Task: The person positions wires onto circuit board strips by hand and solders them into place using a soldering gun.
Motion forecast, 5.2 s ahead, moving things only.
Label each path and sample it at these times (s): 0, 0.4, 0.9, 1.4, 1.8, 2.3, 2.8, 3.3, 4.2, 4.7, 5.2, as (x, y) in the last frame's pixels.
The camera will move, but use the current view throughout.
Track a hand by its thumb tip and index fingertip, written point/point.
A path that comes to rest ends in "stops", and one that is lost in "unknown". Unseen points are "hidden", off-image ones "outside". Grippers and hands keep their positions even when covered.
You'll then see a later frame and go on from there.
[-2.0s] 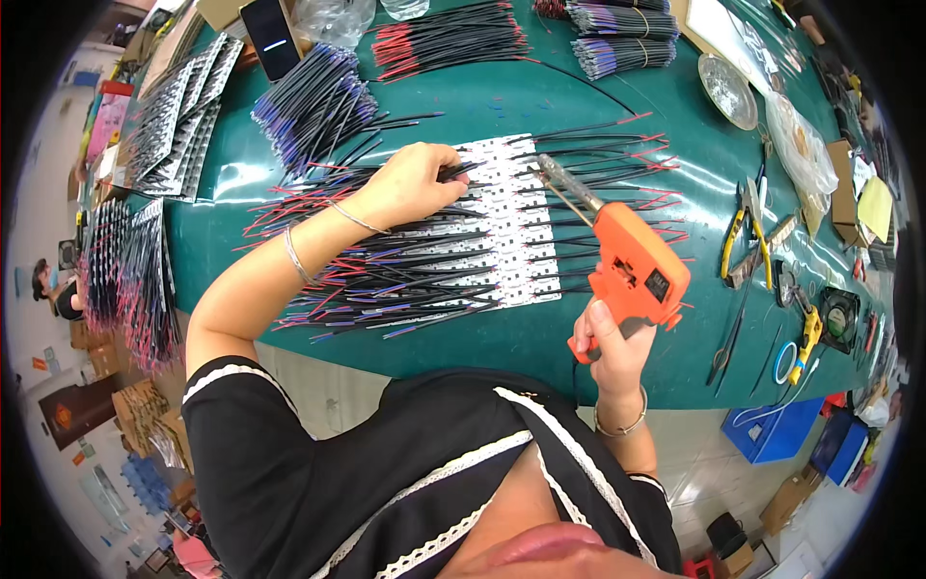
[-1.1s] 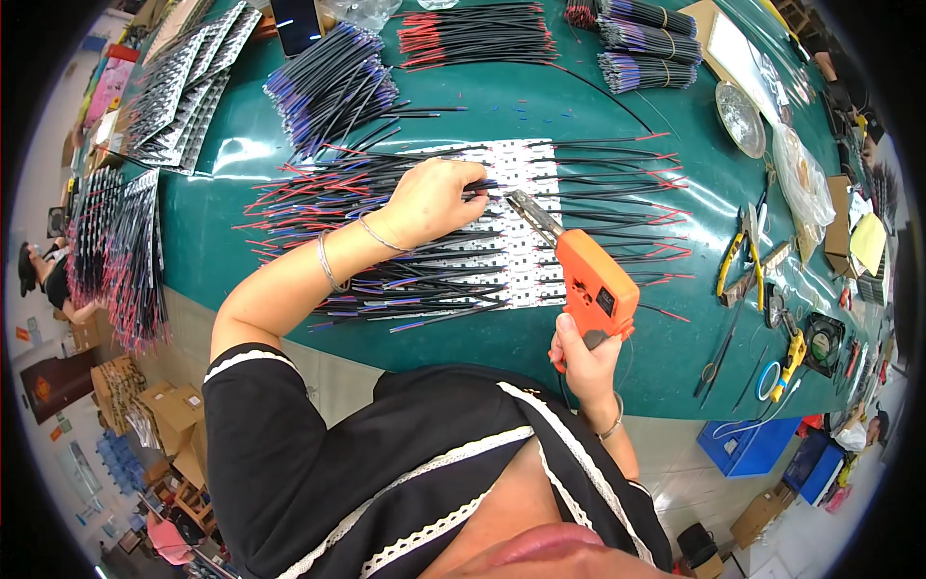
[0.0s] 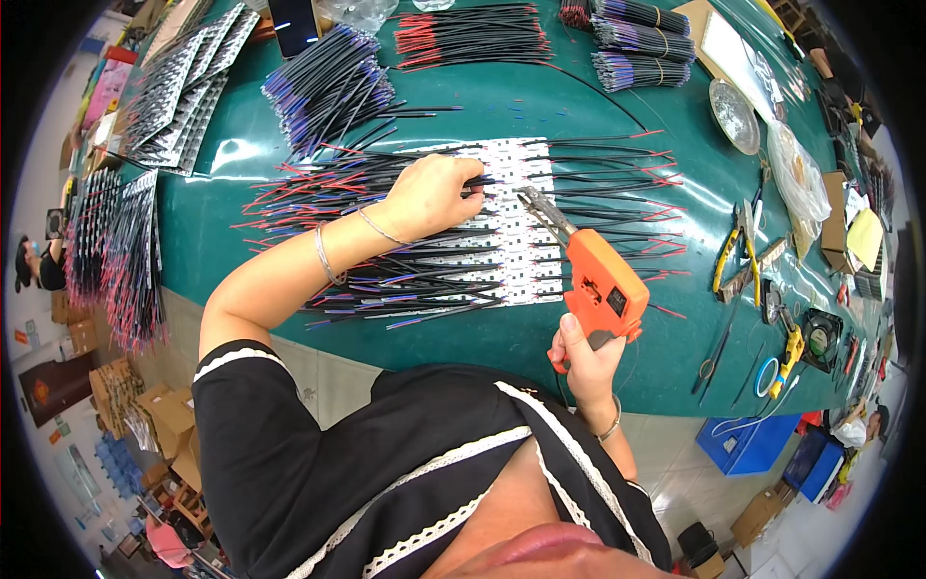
orange soldering gun: (600, 279) (589, 281) (569, 286) (644, 267) (627, 248) (610, 251) (598, 258) (584, 257) (556, 262) (594, 266) (581, 264)
black wire with purple tips: (475, 182) (478, 182) (475, 184) (472, 187) (469, 151) (467, 164) (471, 164) (477, 164) (494, 159) stops
right hand: (567, 314)/(571, 309) (560, 314)/(561, 308) (544, 318)/(555, 306) (609, 300)/(612, 269) (594, 284)/(594, 259) (578, 287)/(580, 289) (567, 295)/(568, 284) (556, 294)/(563, 286) (533, 303)/(548, 291) (562, 301)/(566, 293) (550, 298)/(553, 300)

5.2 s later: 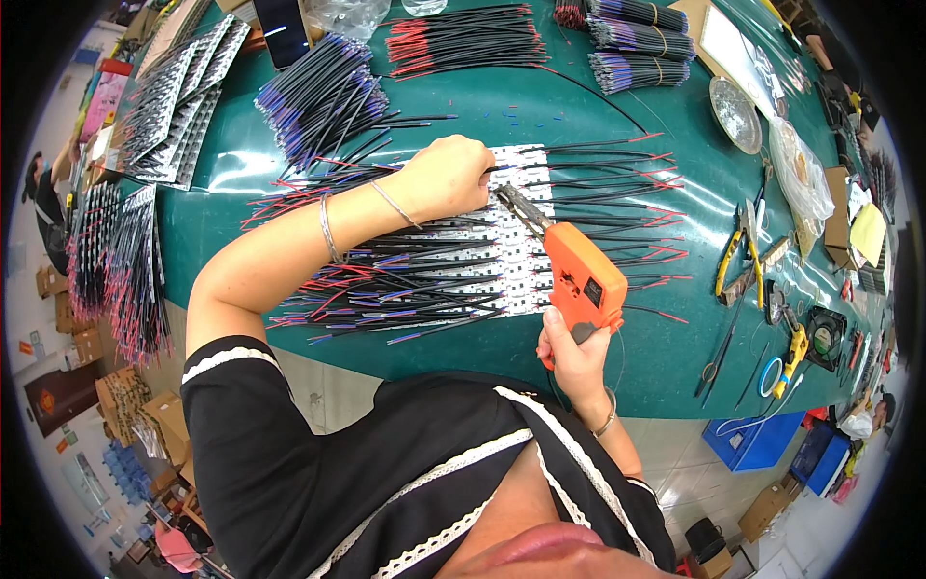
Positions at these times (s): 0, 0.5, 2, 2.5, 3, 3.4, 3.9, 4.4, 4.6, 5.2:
orange soldering gun: (580, 272) (605, 277) (591, 243) (581, 243) (578, 245) (572, 249) (593, 249) (589, 250) (586, 250) (576, 253)
black wire with purple tips: (489, 169) (494, 169) (471, 161) (475, 164) (478, 162) stops
left hand: (480, 182)/(473, 178) (482, 181)/(477, 178) (470, 169)/(465, 156) (475, 171)/(469, 161) stops
right hand: (550, 308)/(552, 309) (570, 313)/(574, 303) (566, 280)/(564, 277) (555, 281)/(562, 271) (551, 282)/(560, 271) (549, 284)/(560, 262) (559, 286)/(567, 274) (561, 287)/(559, 282) (559, 286)/(558, 286) (547, 289)/(556, 277)

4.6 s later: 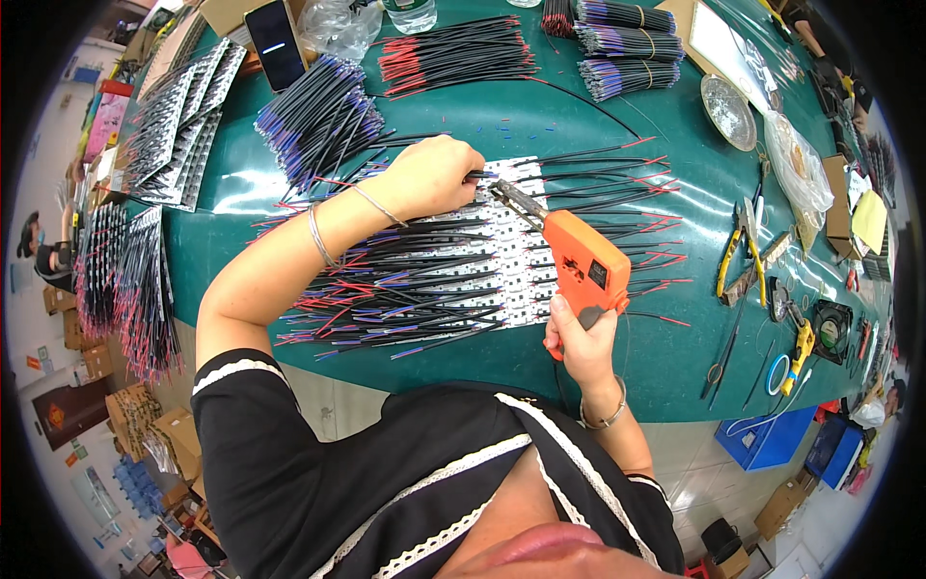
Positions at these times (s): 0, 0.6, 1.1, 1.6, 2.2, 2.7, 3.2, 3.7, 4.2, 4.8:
orange soldering gun: (583, 259) (573, 262) (587, 260) (608, 242) (588, 234) (575, 234) (562, 238) (575, 238) (568, 238) (582, 239)
black wire with purple tips: (476, 175) (479, 175) (478, 178) (456, 166) (461, 157) (466, 162) stops
left hand: (469, 185)/(465, 177) (468, 185)/(467, 178) (466, 187)/(468, 178) (461, 177)/(461, 161) (463, 166)/(458, 158) stops
right hand: (557, 296)/(557, 296) (545, 299)/(555, 287) (559, 297)/(562, 292) (580, 278)/(578, 263) (562, 272)/(565, 264) (551, 272)/(558, 256) (541, 281)/(550, 255) (552, 276)/(561, 249) (545, 275)/(555, 249) (555, 275)/(562, 264)

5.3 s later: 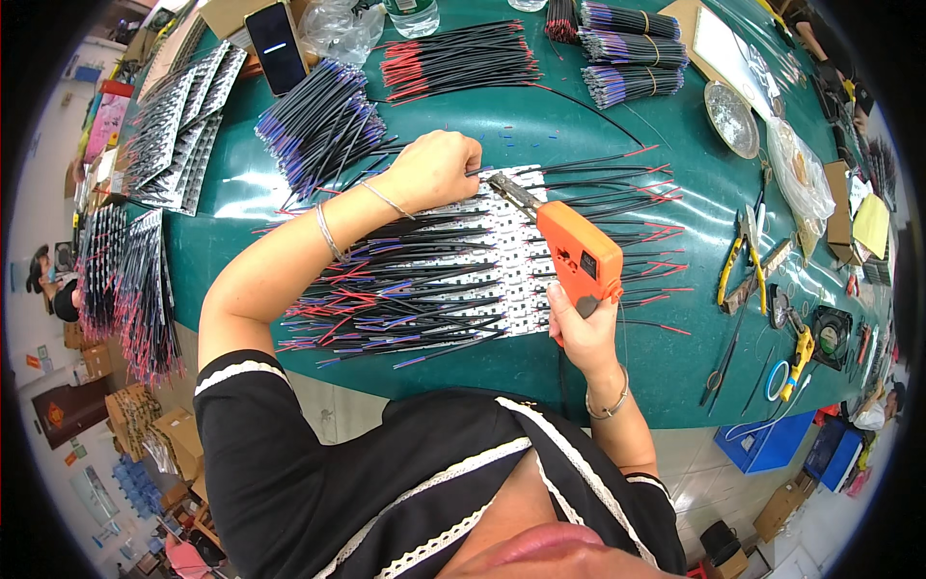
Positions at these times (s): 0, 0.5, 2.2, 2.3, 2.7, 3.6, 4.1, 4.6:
orange soldering gun: (577, 250) (575, 253) (638, 435) (637, 431) (640, 411) (652, 374) (573, 303) (726, 387)
left hand: (470, 177)/(462, 170) (473, 178)/(460, 170) (558, 146)/(545, 156) (558, 149)/(543, 159) (563, 159)/(551, 170) (592, 178)/(576, 198) (435, 114)/(468, 140) (572, 458)/(566, 460)
right hand: (552, 287)/(553, 273) (548, 289)/(554, 278) (609, 447)/(639, 446) (607, 445)/(637, 442) (605, 421)/(636, 419) (613, 385)/(647, 385) (551, 349)/(587, 331) (680, 383)/(710, 387)

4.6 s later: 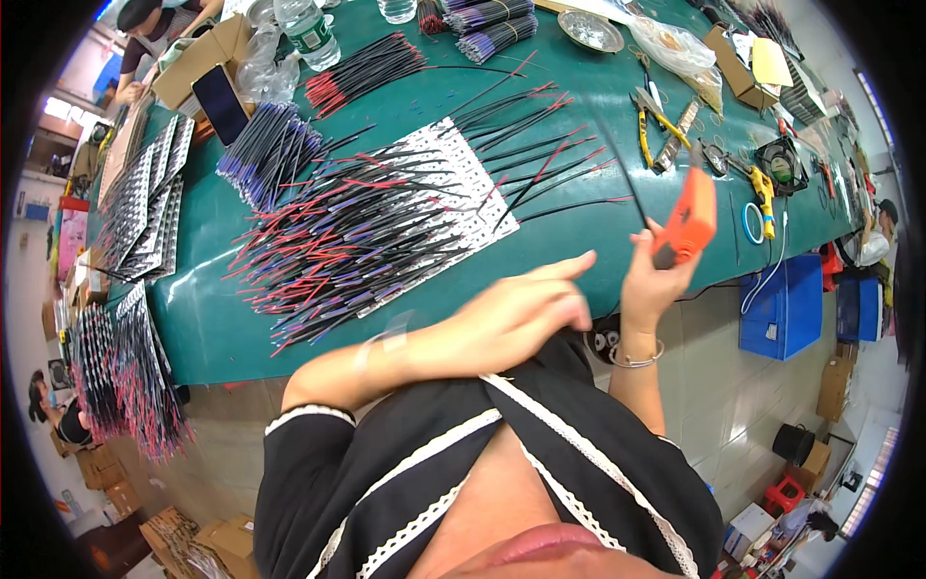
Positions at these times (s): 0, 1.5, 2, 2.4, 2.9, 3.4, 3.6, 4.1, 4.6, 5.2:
orange soldering gun: (692, 214) (729, 229) (745, 213) (713, 193) (669, 204) (609, 269) (605, 276) (593, 283) (583, 286) (601, 285)
black wire with purple tips: hidden (392, 187) (479, 172) (492, 167) (435, 200) (463, 246) (469, 249) stops
left hand: (572, 302)/(573, 323) (345, 161)/(371, 147) (488, 171)/(484, 154) (490, 177)/(502, 174) (442, 203)/(447, 193) (461, 250)/(459, 245) stops
right hand: (650, 234)/(678, 224) (714, 251)/(731, 241) (717, 222)/(732, 214) (691, 215)/(693, 194) (653, 234)/(640, 206) (598, 307)/(586, 281) (594, 310)/(591, 309) (583, 318)/(579, 311) (573, 322)/(571, 313) (585, 322)/(579, 306)

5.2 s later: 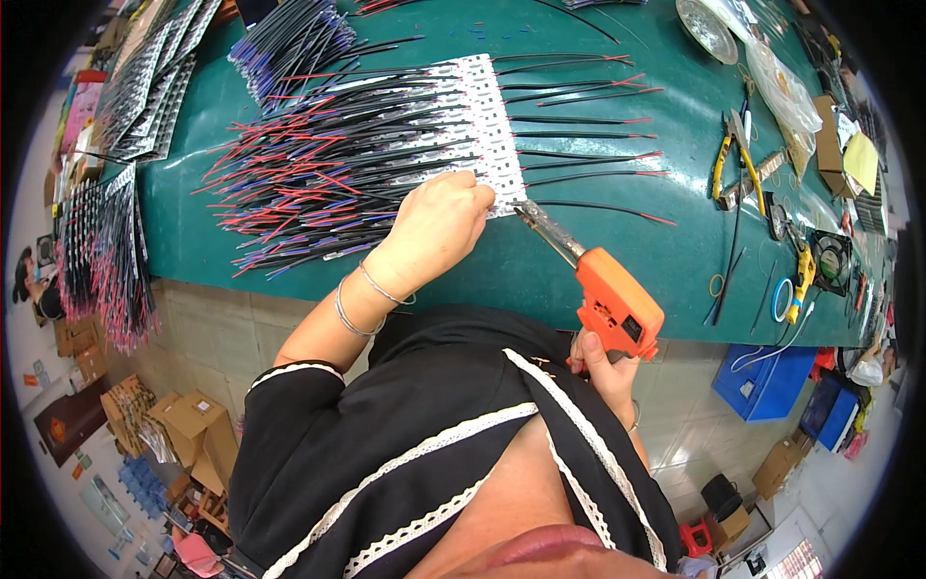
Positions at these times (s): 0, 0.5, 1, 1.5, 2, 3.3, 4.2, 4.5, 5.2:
orange soldering gun: (616, 301) (605, 301) (600, 303) (642, 291) (671, 282) (687, 275) (700, 289) (699, 288) (646, 290)
handful of black wires with purple tips: hidden hidden hidden hidden hidden (220, 13) outside outside (459, 178)
right hand: (584, 335)/(585, 312) (579, 331)/(577, 331) (572, 333)/(575, 315) (614, 321)/(608, 289) (646, 303)/(639, 272) (662, 290)/(660, 264) (675, 306)/(672, 275) (672, 306)/(671, 273) (617, 320)/(611, 279)

